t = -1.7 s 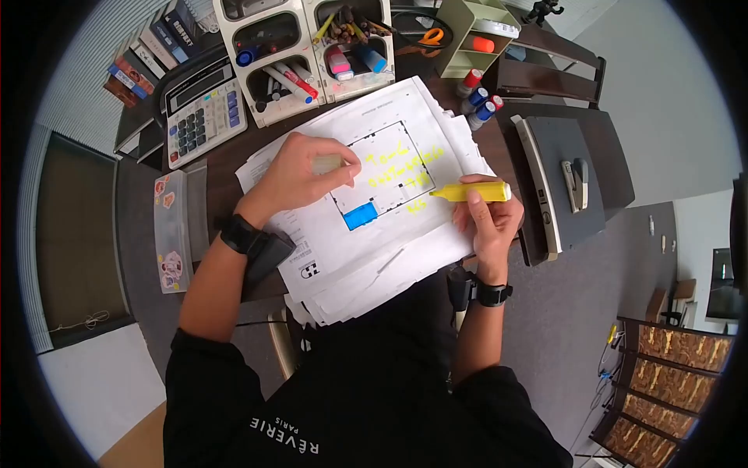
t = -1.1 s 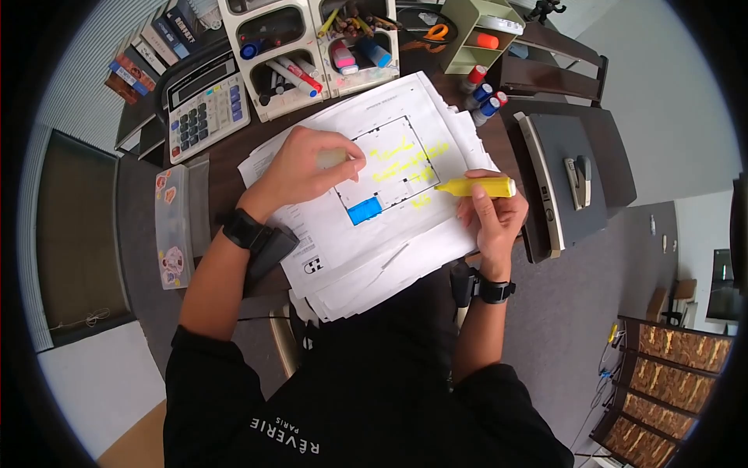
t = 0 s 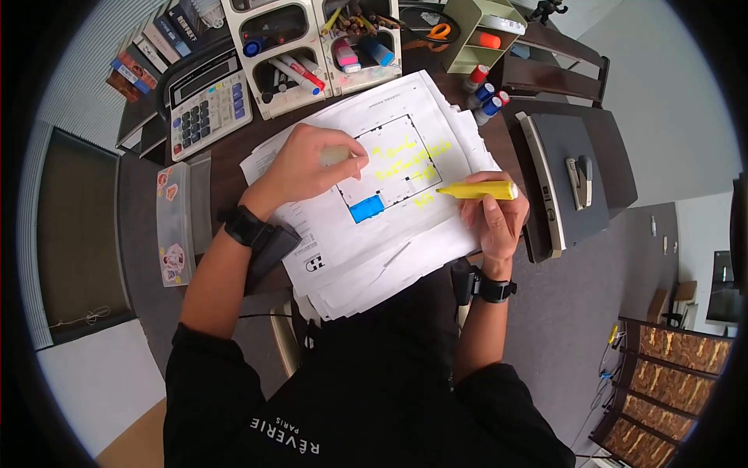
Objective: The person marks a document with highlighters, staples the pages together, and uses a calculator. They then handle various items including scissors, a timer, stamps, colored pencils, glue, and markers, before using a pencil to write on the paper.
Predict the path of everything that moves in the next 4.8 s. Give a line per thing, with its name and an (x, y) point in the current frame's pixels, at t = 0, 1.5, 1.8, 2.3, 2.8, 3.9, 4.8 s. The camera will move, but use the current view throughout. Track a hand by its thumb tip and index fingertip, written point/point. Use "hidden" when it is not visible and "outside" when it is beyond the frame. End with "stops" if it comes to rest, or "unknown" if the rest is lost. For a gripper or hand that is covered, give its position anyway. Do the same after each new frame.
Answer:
yellow highlighter: (479, 191) (473, 166) (488, 154) (466, 124) (475, 127) (458, 198) (412, 228)
left hand: (358, 164)/(362, 161) (349, 150)/(353, 140) (342, 143)/(342, 138) (344, 148)/(342, 144) (344, 149)/(343, 143) (347, 150)/(346, 144) (351, 170)/(348, 158)
right hand: (488, 196)/(471, 179) (470, 164)/(462, 153) (494, 151)/(480, 142) (474, 114)/(453, 111) (486, 117)/(462, 117) (441, 196)/(442, 182) (391, 229)/(398, 216)

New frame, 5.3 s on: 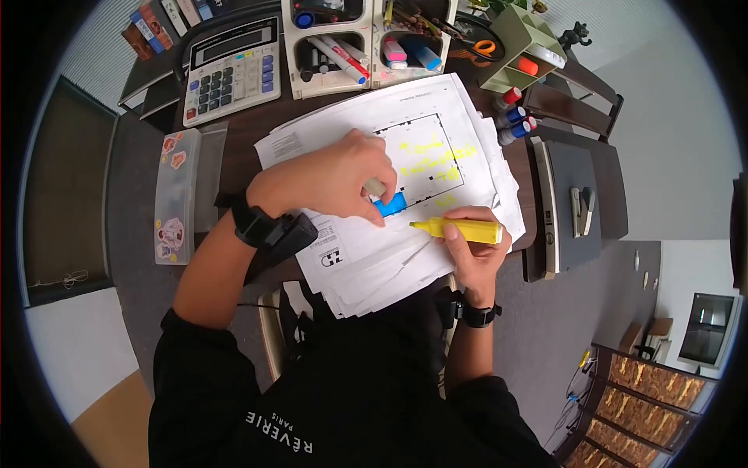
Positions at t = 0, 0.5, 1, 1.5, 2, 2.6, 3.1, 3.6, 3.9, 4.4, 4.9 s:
yellow highlighter: (459, 229) (451, 224) (455, 220) (499, 198) (504, 182) (465, 210) (441, 217) (436, 223) (436, 221) (446, 213) (448, 219)
translucent highlighter cap: (375, 187) (372, 175) (378, 178) hidden hidden (376, 171) stops
left hand: (377, 224)/(378, 203) (369, 214)/(369, 186) (384, 219)/(372, 188) (386, 209)/(363, 179) (399, 209)/(373, 185) (382, 204)/(371, 180) stops
right hand: (441, 226)/(447, 216) (435, 224)/(441, 208) (438, 216)/(440, 204) (497, 189)/(489, 182) (506, 173)/(494, 169) (447, 208)/(452, 195) (421, 214)/(428, 201) (416, 218)/(423, 207) (415, 218)/(423, 207) (424, 216)/(426, 198) (423, 221)/(427, 207)

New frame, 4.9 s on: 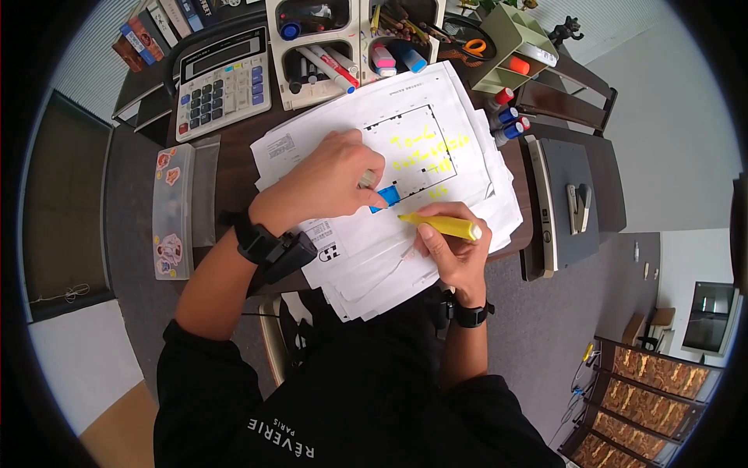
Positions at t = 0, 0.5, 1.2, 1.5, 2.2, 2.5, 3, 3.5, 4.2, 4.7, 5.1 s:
yellow highlighter: (442, 225) (440, 225) (438, 223) (442, 222) (428, 230) (426, 231) (426, 231) (430, 230) stops
right hand: (417, 228)/(421, 214) (416, 227)/(419, 213) (433, 226)/(424, 210) (423, 222)/(425, 208) (404, 231)/(411, 216) (404, 232)/(409, 216) (404, 232)/(408, 220) (407, 231)/(412, 221) (409, 226)/(414, 216) stops

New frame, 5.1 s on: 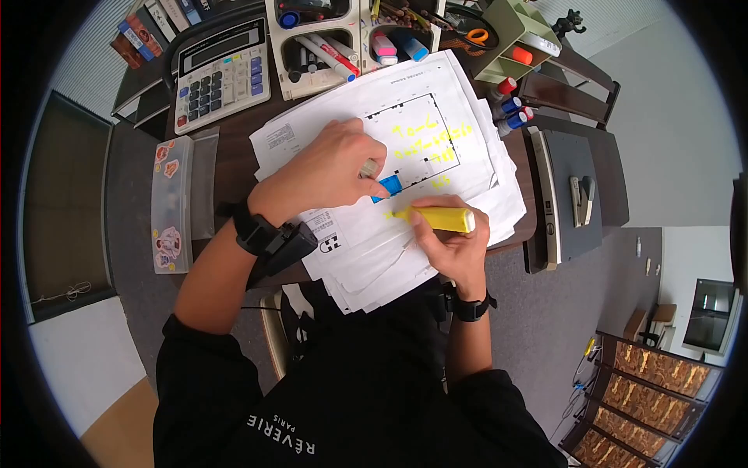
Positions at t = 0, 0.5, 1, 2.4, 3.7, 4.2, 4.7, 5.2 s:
yellow highlighter: (436, 218) (447, 212) (439, 218) (446, 216) (466, 206) (466, 203) (475, 200) (475, 199)
translucent highlighter cap: (368, 168) (368, 169) (367, 168) hidden (369, 167) (368, 164) (375, 158) (361, 195)
right hand: (414, 215)/(419, 207) (424, 209)/(429, 197) (417, 217)/(421, 204) (425, 211)/(429, 201) (444, 201)/(448, 191) (451, 207)/(456, 183) (460, 201)/(471, 184) (458, 199)/(466, 183)

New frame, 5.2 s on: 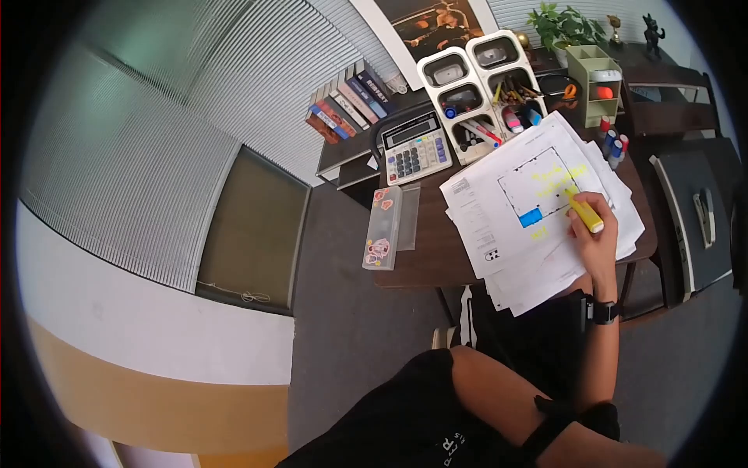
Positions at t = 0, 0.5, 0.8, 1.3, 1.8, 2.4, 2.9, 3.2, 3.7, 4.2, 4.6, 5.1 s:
yellow highlighter: (584, 212) (574, 217) (568, 219) (568, 218) (588, 205) (578, 216) (579, 216) (579, 221) (570, 227) (591, 216) (588, 213) (560, 235)
translucent highlighter cap: (500, 204) (494, 226) (491, 239) (492, 213) (494, 197) (514, 208) (525, 195) stops
right hand: (572, 213)/(575, 200) (563, 215)/(565, 222) (557, 222)/(564, 227) (554, 220)/(567, 231) (579, 204)/(572, 195) (562, 219)/(561, 203) (562, 218)/(562, 205) (562, 223)/(566, 218) (553, 231)/(558, 220) (581, 212)/(580, 214) (586, 210)/(582, 212) (546, 241)/(551, 227)

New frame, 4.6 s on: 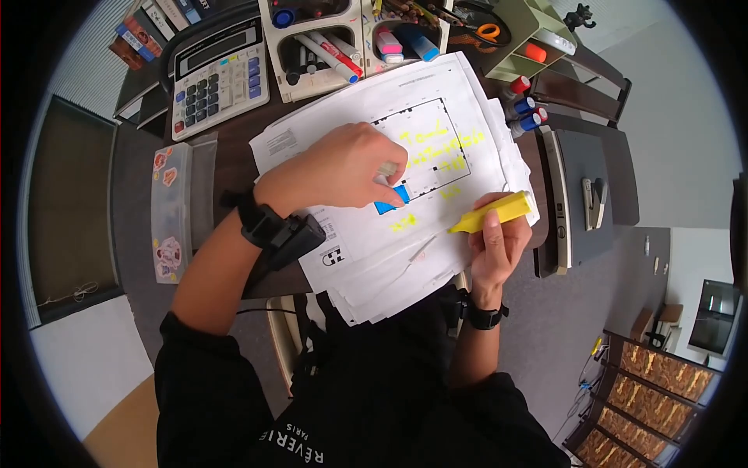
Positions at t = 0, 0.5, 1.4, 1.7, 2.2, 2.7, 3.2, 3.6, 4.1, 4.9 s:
yellow highlighter: (492, 213) (447, 241) (465, 224) (468, 228) (466, 234) (462, 228) (462, 227) (462, 227) (462, 228) (495, 218)
right hand: (493, 212)/(478, 205) (425, 245)/(434, 228) (445, 220)/(449, 208) (449, 224)/(451, 213) (447, 236)/(449, 221) (441, 227)/(444, 212) (442, 227)/(445, 212) (442, 228)/(446, 213) (441, 229)/(443, 213) (489, 213)/(481, 194)

